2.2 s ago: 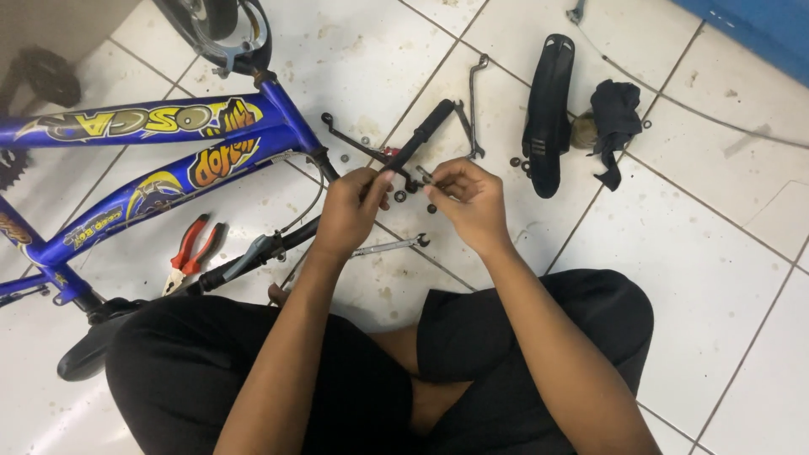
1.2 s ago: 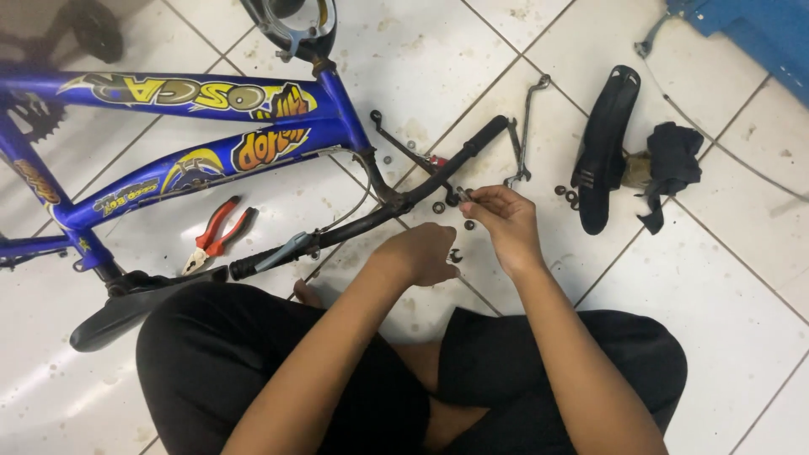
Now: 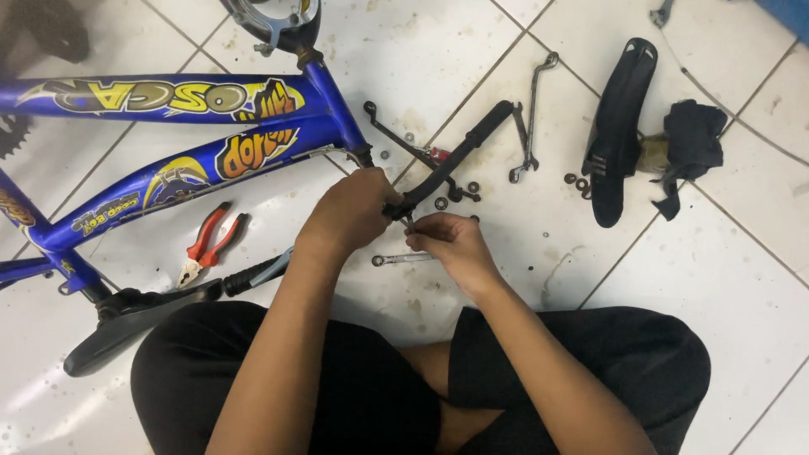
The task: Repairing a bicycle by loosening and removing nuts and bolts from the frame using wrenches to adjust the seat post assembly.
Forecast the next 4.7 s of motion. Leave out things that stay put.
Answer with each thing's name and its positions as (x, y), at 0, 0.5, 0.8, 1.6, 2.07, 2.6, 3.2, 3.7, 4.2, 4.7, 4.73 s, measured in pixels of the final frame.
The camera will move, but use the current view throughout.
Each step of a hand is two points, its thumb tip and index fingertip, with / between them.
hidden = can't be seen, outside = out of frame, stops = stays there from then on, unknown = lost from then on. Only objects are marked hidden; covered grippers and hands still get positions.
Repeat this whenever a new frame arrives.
small metal nut: hidden hidden hidden hidden hidden hidden hidden (448, 232) (446, 231) (448, 216) (447, 215)
left hand: (380, 216)/(396, 202) (380, 219)/(400, 201) (380, 220)/(401, 200) (379, 220)/(400, 197) (381, 217)/(404, 199) (377, 222)/(400, 199) (385, 207)/(400, 198) (393, 195)/(396, 195) (396, 195)/(394, 196) (396, 239)/(380, 173) (399, 241)/(378, 180)
right hand: (403, 242)/(409, 228) (406, 240)/(410, 229) (411, 234)/(414, 225) (417, 230)/(418, 225) (406, 229)/(416, 223) (407, 223)/(425, 217) (409, 223)/(413, 223) (454, 209)/(447, 191) (447, 233)/(441, 213) (440, 224)/(448, 203) (440, 222)/(447, 200)

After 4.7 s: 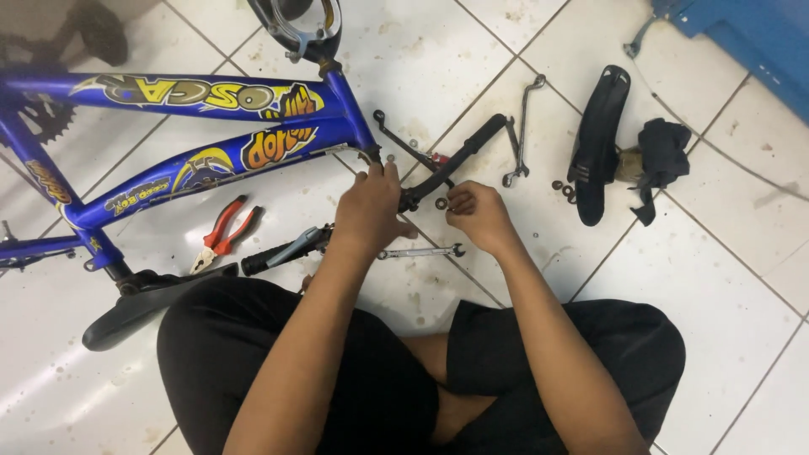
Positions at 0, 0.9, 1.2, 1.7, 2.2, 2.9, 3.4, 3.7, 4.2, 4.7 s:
small metal nut: (450, 209) (402, 187) stops
left hand: (407, 230)/(389, 173) (424, 223)/(375, 164) (424, 223)/(376, 166) (426, 223)/(377, 164) (424, 224)/(377, 163) (426, 224)/(380, 155) (419, 219)/(379, 153) (425, 222)/(378, 153) stops
right hand: (444, 217)/(450, 197) (408, 198)/(402, 189) (411, 196)/(404, 191) (410, 191)/(406, 188) (410, 191)/(406, 183) (403, 196)/(408, 180) (403, 196)/(407, 176) (412, 188)/(405, 173) stops

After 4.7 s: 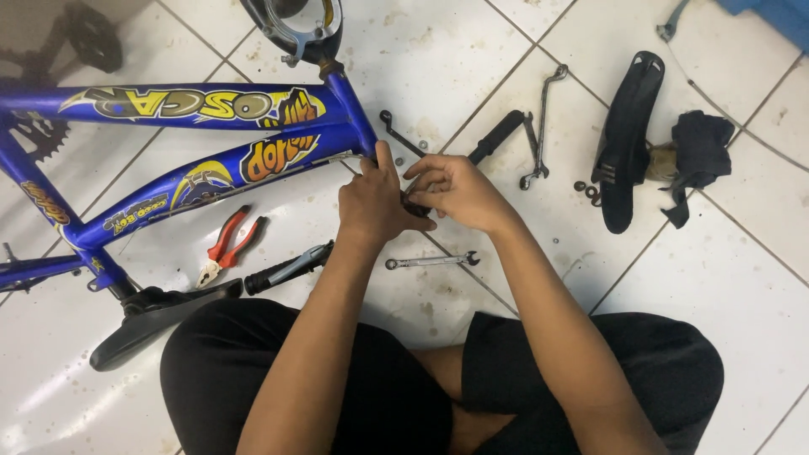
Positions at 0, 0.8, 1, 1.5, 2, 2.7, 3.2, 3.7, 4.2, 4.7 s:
short open-end wrench: (535, 145) (535, 145) (535, 145) (535, 145) (531, 138) (533, 135) (534, 152) (514, 169) (514, 162) (523, 150)
left hand: (433, 229)/(382, 161) (427, 225)/(384, 159) (430, 225)/(385, 160) (432, 226)/(382, 156) (433, 228)/(383, 156) (433, 230)/(382, 154) (433, 229)/(382, 156) (433, 230)/(381, 155) (435, 231)/(381, 155) (439, 227)/(361, 178)
right hand: (415, 199)/(406, 179) (409, 200)/(406, 172) (413, 199)/(408, 176) (416, 179)/(423, 174) (537, 161)/(550, 151) (532, 146)/(541, 138) (531, 164)/(545, 145) (525, 154)/(538, 144) (511, 169)/(526, 154) (524, 147)/(534, 125)

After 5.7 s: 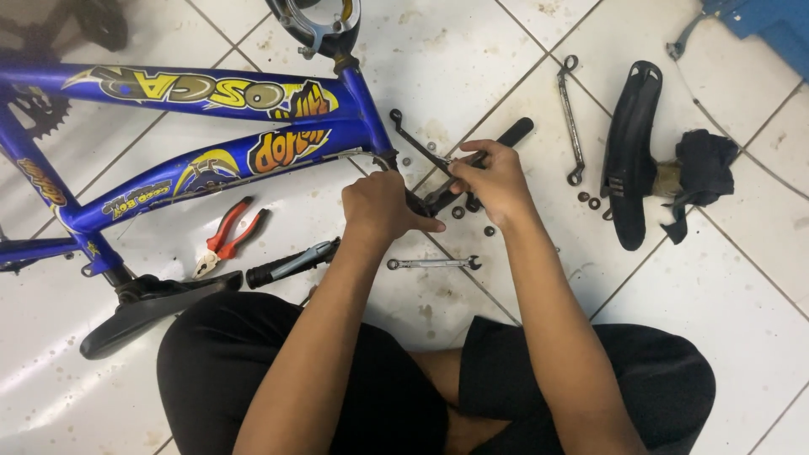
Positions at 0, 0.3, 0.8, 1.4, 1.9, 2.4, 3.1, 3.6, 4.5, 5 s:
short open-end wrench: (456, 178) (460, 175) (459, 189) (441, 174) (439, 173) (439, 175) (442, 173) (443, 172) (471, 150) (462, 157)
right hand: (455, 168)/(463, 150) (453, 169)/(458, 147) (439, 203)/(438, 190) (418, 202)/(422, 187) (412, 198)/(417, 180) (417, 199)/(417, 185) (419, 201)/(416, 180) (418, 202)/(421, 178) (461, 143)/(453, 146) (440, 155)/(445, 160)

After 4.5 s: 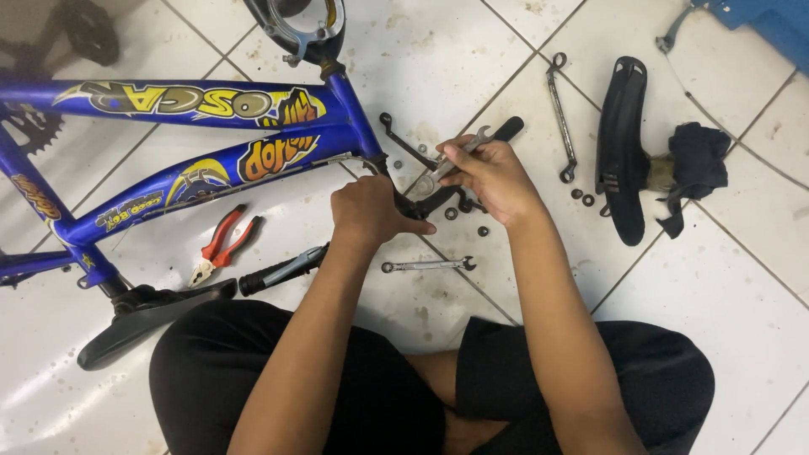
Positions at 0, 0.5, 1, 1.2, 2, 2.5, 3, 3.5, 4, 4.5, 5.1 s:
short open-end wrench: (456, 157) (448, 163) (523, 165) (527, 178) (514, 173) stops
dark offset ring wrench: (421, 157) (421, 157) (421, 157) (421, 157) (430, 172) (443, 188) (464, 204) (516, 243) (482, 216) (486, 159) (479, 161)
left hand: (432, 237)/(382, 208) (432, 237)/(382, 207) (428, 235)/(383, 207) (428, 235)/(383, 206) (429, 234)/(382, 210) (427, 232)/(383, 208) (428, 234)/(382, 208) (424, 236)/(375, 216) (414, 214)/(428, 166) (420, 149)/(411, 170) (407, 232)/(415, 206)
right hand: (449, 149)/(442, 152) (428, 161)/(434, 166) (514, 160)/(517, 162) (522, 176)/(532, 169) (460, 197)/(468, 191) (462, 201)/(467, 191) (482, 203)/(478, 193) (562, 242)/(553, 232) (516, 223)/(495, 206) (556, 163)/(532, 112) (479, 146)/(479, 134)

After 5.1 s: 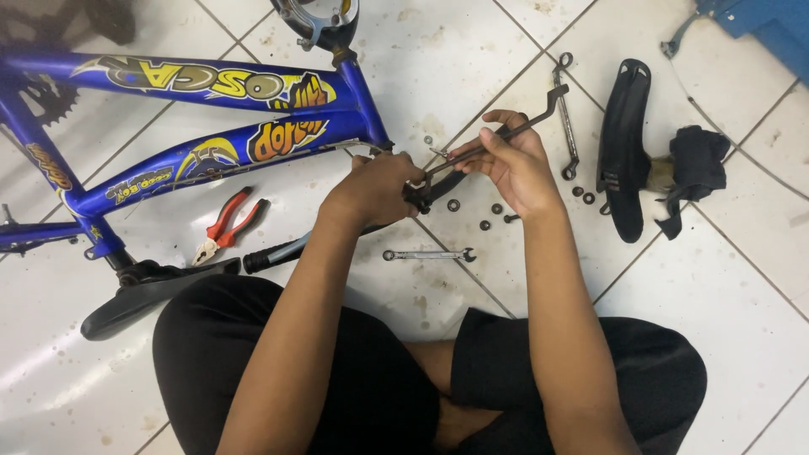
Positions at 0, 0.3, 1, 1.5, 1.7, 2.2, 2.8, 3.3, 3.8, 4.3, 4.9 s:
dark offset ring wrench: (488, 142) (486, 139) (484, 142) (489, 120) (461, 124) (432, 115) stops
steel offset ring wrench: hidden (150, 442) (150, 442) (150, 442) (150, 442) (150, 442) (150, 442) (150, 442) (173, 430) outside (445, 214)
left hand: (412, 215)/(421, 190) (411, 217)/(420, 184) (408, 199)/(414, 188) (404, 169)/(406, 143) (407, 171)/(403, 139) (406, 178)/(399, 145) (204, 286)/(195, 262) (197, 383)/(197, 379) (159, 421)/(167, 406) (113, 253)/(80, 229) (409, 145)/(393, 106)
right hand: (487, 130)/(487, 119) (481, 125)/(481, 118) (475, 132)/(476, 121) (492, 108)/(499, 111) (453, 127)/(462, 119) (439, 122)/(438, 113) (410, 216)/(407, 188) (403, 224)/(400, 190) (405, 228)/(401, 196) (414, 226)/(410, 201) (437, 227)/(425, 211)

